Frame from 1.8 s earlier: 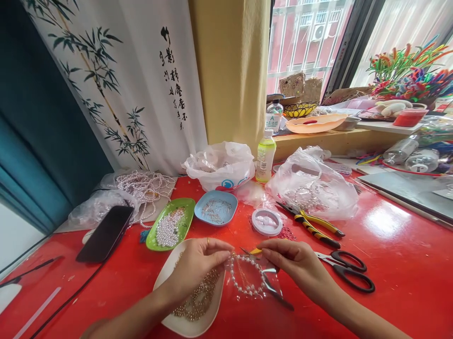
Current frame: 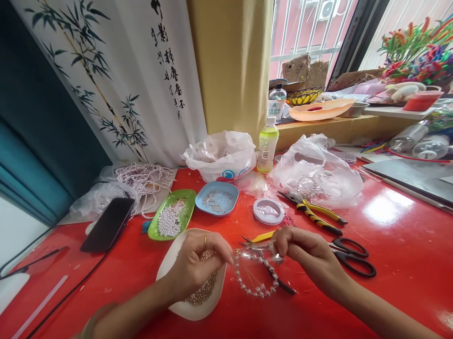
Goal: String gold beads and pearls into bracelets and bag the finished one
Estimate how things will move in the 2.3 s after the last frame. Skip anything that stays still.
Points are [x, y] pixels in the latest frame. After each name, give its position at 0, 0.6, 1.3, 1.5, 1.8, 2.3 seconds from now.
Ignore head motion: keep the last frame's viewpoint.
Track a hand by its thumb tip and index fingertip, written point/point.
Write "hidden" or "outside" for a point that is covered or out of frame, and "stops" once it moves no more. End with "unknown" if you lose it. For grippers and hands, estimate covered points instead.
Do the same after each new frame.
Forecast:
pearl bracelet in clear pouch: [256, 273] [255, 267] [251, 256] [248, 254] [247, 254] [265, 232]
left hand: [226, 255]/[231, 270] [239, 247]/[249, 242] [227, 229]/[238, 228] [232, 249]/[238, 225] [232, 251]/[236, 227] [229, 243]/[232, 225]
right hand: [278, 241]/[283, 258] [280, 242]/[280, 260] [272, 238]/[273, 246] [268, 241]/[271, 244] [271, 236]/[262, 226] [286, 213]/[286, 224]

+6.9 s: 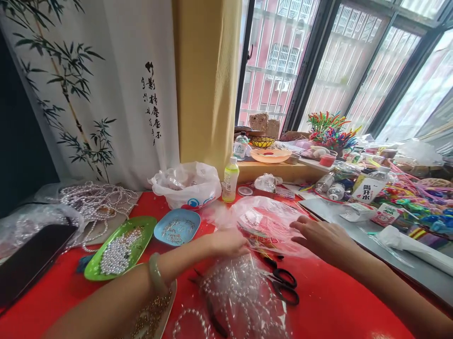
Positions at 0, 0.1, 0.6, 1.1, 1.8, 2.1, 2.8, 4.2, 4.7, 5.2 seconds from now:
translucent plastic shopping bag with red print: [263, 224] [261, 227] [267, 229] [257, 216] [251, 221] [250, 218] hidden [245, 228] [240, 228] [245, 230]
bunch of bagged pearl bracelets: [242, 297] [242, 297] [242, 297] [242, 297] [242, 297] [242, 297] [238, 312] [228, 310] [247, 306] [247, 306]
left hand: [248, 253]/[249, 254] [248, 255]/[246, 257] [238, 226]/[241, 226] [220, 232]/[219, 234] [209, 223]/[213, 222] unknown
right hand: [293, 235]/[292, 232] [279, 227]/[275, 226] [255, 215]/[254, 211] [245, 200]/[242, 198] [227, 241]/[214, 244] [226, 224]/[222, 228] [221, 286]/[221, 275] [196, 279]/[205, 272] [239, 212]/[244, 218] [236, 293]/[243, 276]

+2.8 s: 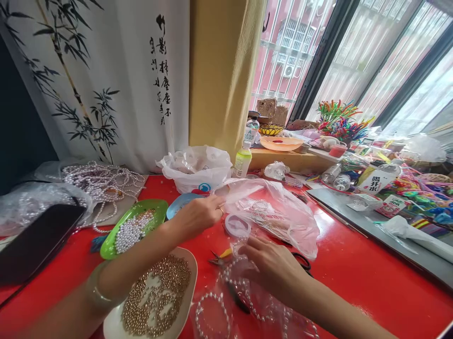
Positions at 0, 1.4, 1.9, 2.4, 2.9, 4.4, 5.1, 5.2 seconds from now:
bunch of bagged pearl bracelets: [260, 294] [250, 291] [268, 288] [267, 288] [271, 275] [264, 274] [262, 258] [257, 262]
right hand: [244, 270]/[242, 259] [218, 263]/[225, 256] [258, 199]/[260, 205] [260, 277]/[264, 261] [266, 212]/[266, 226] [274, 217]/[271, 219] [276, 238]/[274, 243] [271, 211]/[267, 221]

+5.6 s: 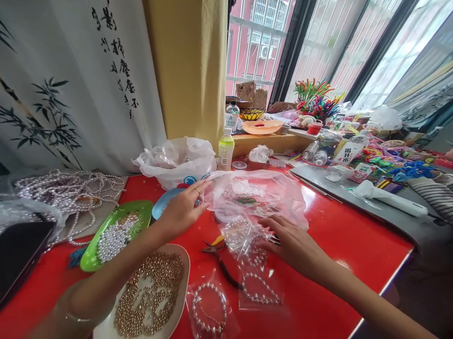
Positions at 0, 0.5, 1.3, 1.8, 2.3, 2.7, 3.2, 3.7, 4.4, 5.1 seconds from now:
bunch of bagged pearl bracelets: [246, 241] [247, 239] [247, 239] [247, 239] [235, 241] [246, 241] [247, 244] [247, 238] [243, 238] [237, 238]
pearl bracelet in clear pouch: [260, 289] [260, 289] [252, 267] [253, 223] hidden hidden hidden hidden hidden hidden
right hand: [260, 240]/[257, 226] [258, 186]/[259, 198] [264, 268]/[253, 272] [255, 226]/[248, 216] [256, 241]/[242, 235] [261, 251]/[255, 236] [257, 262]/[252, 232] [261, 243]/[257, 225] [265, 213]/[268, 190] [257, 240]/[246, 234]

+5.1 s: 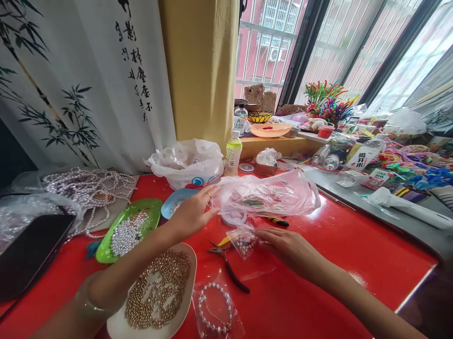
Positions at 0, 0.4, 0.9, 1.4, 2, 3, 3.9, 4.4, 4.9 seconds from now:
translucent plastic shopping bag with red print: [266, 195] [266, 196] [268, 196] [266, 197] [271, 198] [265, 197] [266, 198] [286, 150] [282, 177]
bunch of bagged pearl bracelets: [244, 240] [246, 240] [240, 234] [252, 233] hidden hidden hidden hidden hidden
left hand: [218, 208]/[221, 188] [217, 206]/[221, 187] [217, 206]/[221, 187] [217, 207]/[220, 188] [217, 208]/[223, 188] [219, 209]/[223, 189] [225, 195]/[228, 175] [262, 106]/[261, 105] [248, 155]/[252, 151]
right hand: [264, 243]/[253, 237] [266, 200]/[258, 209] [257, 237]/[243, 234] [256, 225]/[253, 231] [240, 266]/[238, 269] [222, 292]/[227, 281] [302, 194]/[309, 197] [354, 108]/[345, 108] [321, 164]/[318, 159]

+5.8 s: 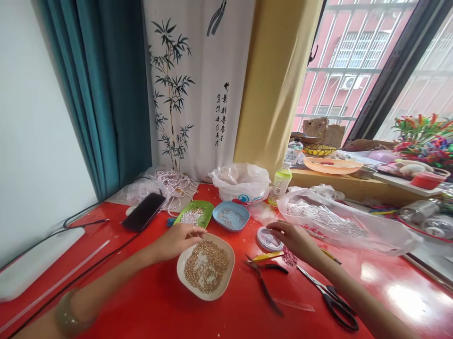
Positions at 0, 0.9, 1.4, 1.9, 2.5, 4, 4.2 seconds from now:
left hand: [202, 239]/[209, 234] [214, 224]/[215, 227] [228, 255]/[230, 255] [225, 253]/[227, 255] [223, 239]/[226, 237] [224, 252]/[225, 256] [225, 252]/[224, 257]
right hand: [272, 230]/[266, 230] [298, 262]/[282, 254] [233, 303]/[223, 255] [228, 258]/[223, 260] [235, 246]/[234, 254] [242, 241]/[241, 250] [241, 242]/[242, 252]

